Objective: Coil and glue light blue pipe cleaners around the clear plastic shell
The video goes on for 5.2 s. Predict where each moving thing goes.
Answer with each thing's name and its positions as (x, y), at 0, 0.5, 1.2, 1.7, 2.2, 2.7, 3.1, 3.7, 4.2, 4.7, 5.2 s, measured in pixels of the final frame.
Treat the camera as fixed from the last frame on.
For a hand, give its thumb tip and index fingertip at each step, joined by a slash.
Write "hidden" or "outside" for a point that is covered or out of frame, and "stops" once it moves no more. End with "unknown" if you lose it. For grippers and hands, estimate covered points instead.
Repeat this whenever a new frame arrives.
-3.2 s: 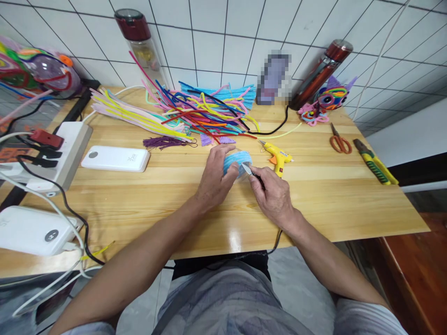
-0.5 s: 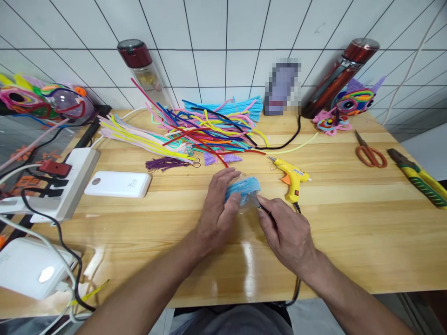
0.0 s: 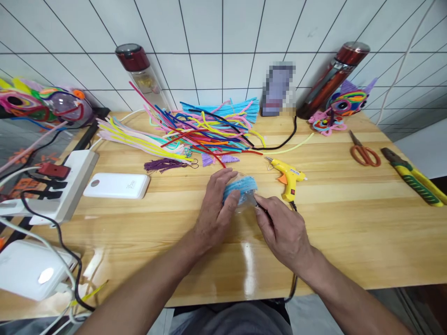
small black thread snips: (259, 207) (261, 202) (263, 201) (262, 201) (263, 201) (263, 199) stops
left hand: (233, 191)/(238, 175) (233, 190)/(239, 170) (234, 191)/(243, 168) (238, 191)/(243, 171) (235, 188)/(243, 170) (229, 187)/(247, 168) (238, 192)/(249, 167) (241, 187)/(248, 169) (234, 211)/(245, 167) (234, 206)/(245, 167) (242, 198)/(247, 169)
right hand: (257, 207)/(249, 197) (259, 205)/(248, 195) (259, 203)/(250, 195) (259, 203)/(250, 194) (259, 203)/(251, 195) (261, 202)/(254, 195) (262, 201)/(257, 194) stops

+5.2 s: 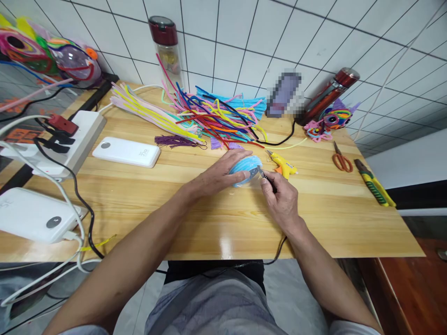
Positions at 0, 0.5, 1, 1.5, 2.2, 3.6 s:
clear plastic shell wrapped in light blue pipe cleaners: (247, 171) (246, 171) (245, 171) (242, 170) (241, 160) (248, 162)
small black thread snips: (265, 178) (264, 180) (265, 179) (305, 160) (311, 172) (311, 172)
left hand: (249, 176)/(254, 155) (250, 169)/(250, 157) (247, 169)/(249, 156) (245, 167)/(245, 155) (240, 162)/(233, 138) (254, 197)/(237, 140)
right hand: (262, 180)/(257, 174) (260, 181)/(254, 175) (262, 182)/(256, 174) (301, 164)/(298, 160) (272, 158)/(269, 147) (266, 158)/(246, 155)

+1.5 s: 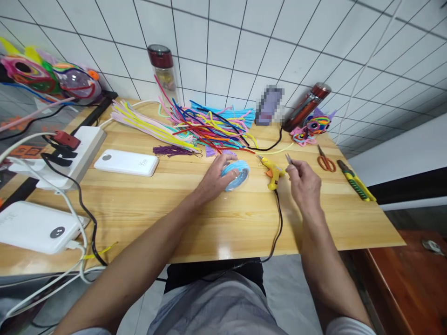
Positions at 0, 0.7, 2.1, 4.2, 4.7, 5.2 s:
clear plastic shell wrapped in light blue pipe cleaners: (235, 174) (234, 165) (240, 166) (227, 163) (225, 169) (228, 162)
small black thread snips: (292, 163) (299, 174) stops
left hand: (238, 171)/(238, 160) (233, 167)/(226, 146) (247, 198)/(228, 147) (211, 156)/(220, 152) (211, 164)/(215, 156) (215, 153)/(222, 150)
right hand: (289, 166)/(286, 163) (261, 162)/(258, 152) (255, 162)/(238, 160) unknown

